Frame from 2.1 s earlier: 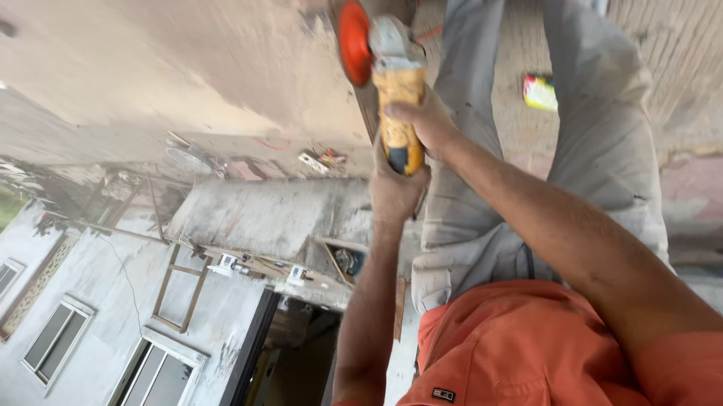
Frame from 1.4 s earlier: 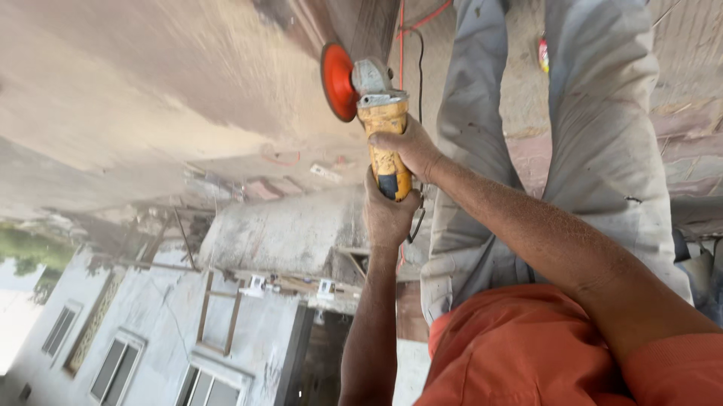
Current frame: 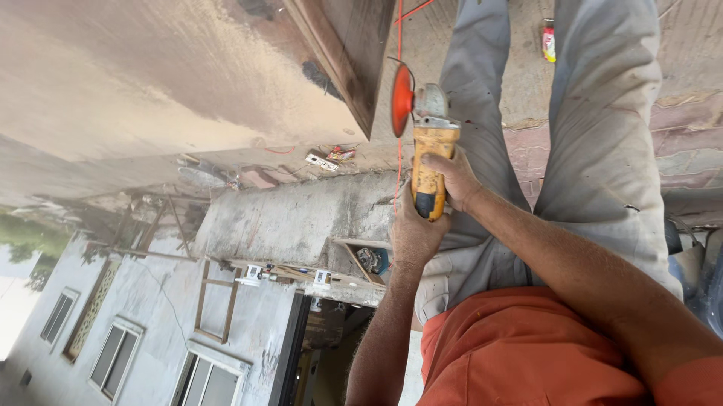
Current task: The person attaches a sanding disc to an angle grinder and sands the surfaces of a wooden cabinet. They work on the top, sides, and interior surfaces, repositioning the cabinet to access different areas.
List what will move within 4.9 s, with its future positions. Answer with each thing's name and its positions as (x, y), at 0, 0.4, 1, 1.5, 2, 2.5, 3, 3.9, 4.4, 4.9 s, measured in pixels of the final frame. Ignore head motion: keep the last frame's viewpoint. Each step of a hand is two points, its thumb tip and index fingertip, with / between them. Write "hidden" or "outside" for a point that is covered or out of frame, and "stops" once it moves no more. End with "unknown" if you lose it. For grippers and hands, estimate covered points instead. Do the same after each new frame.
yellow angle grinder with orange sanding disc: (434, 142) (385, 152) (384, 146) (424, 119) (536, 29) hidden hidden hidden hidden hidden
left hand: (445, 216)/(410, 183) (410, 221)/(374, 194) (408, 221)/(372, 193) (433, 199)/(397, 161) (411, 142)/(385, 101) outside outside unknown
right hand: (422, 159)/(416, 148) (375, 172)/(375, 158) (376, 169)/(376, 158) (406, 131)/(397, 124) (511, 2)/outside unknown

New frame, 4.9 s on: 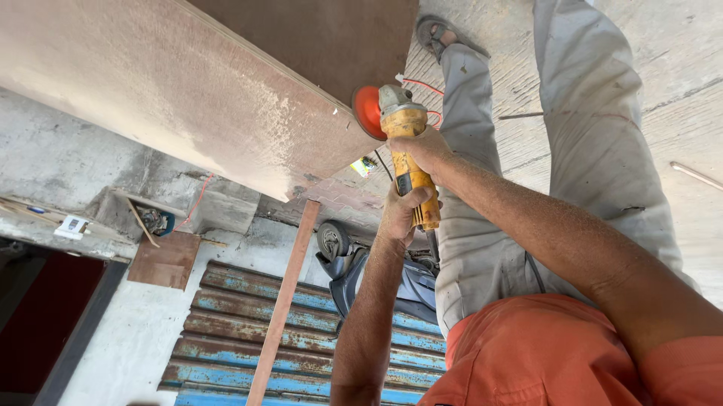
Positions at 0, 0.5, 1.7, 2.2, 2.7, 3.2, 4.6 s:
yellow angle grinder with orange sanding disc: (404, 135) (371, 113) (334, 85) (419, 133) (402, 126) (320, 80) outside
left hand: (427, 191)/(424, 175) (398, 175)/(398, 158) (376, 145)/(371, 125) (449, 187)/(438, 168) (432, 178)/(423, 159) (365, 138)/(364, 123) (252, 55)/(256, 37)
right hand: (382, 141)/(385, 134) (345, 122)/(350, 116) (308, 97)/(317, 89) (399, 138)/(397, 130) (376, 131)/(377, 125) (296, 92)/(300, 83) (150, 2)/outside

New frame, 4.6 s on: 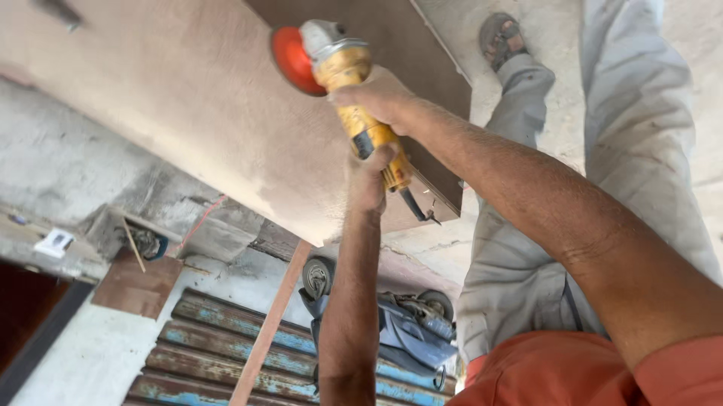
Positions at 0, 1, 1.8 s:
yellow angle grinder with orange sanding disc: (351, 88) (419, 171) (316, 53)
left hand: (395, 150)/(389, 132) (452, 227)/(438, 208) (367, 119)/(359, 106)
right hand: (326, 101)/(332, 91) (398, 177)/(398, 168) (282, 65)/(293, 61)

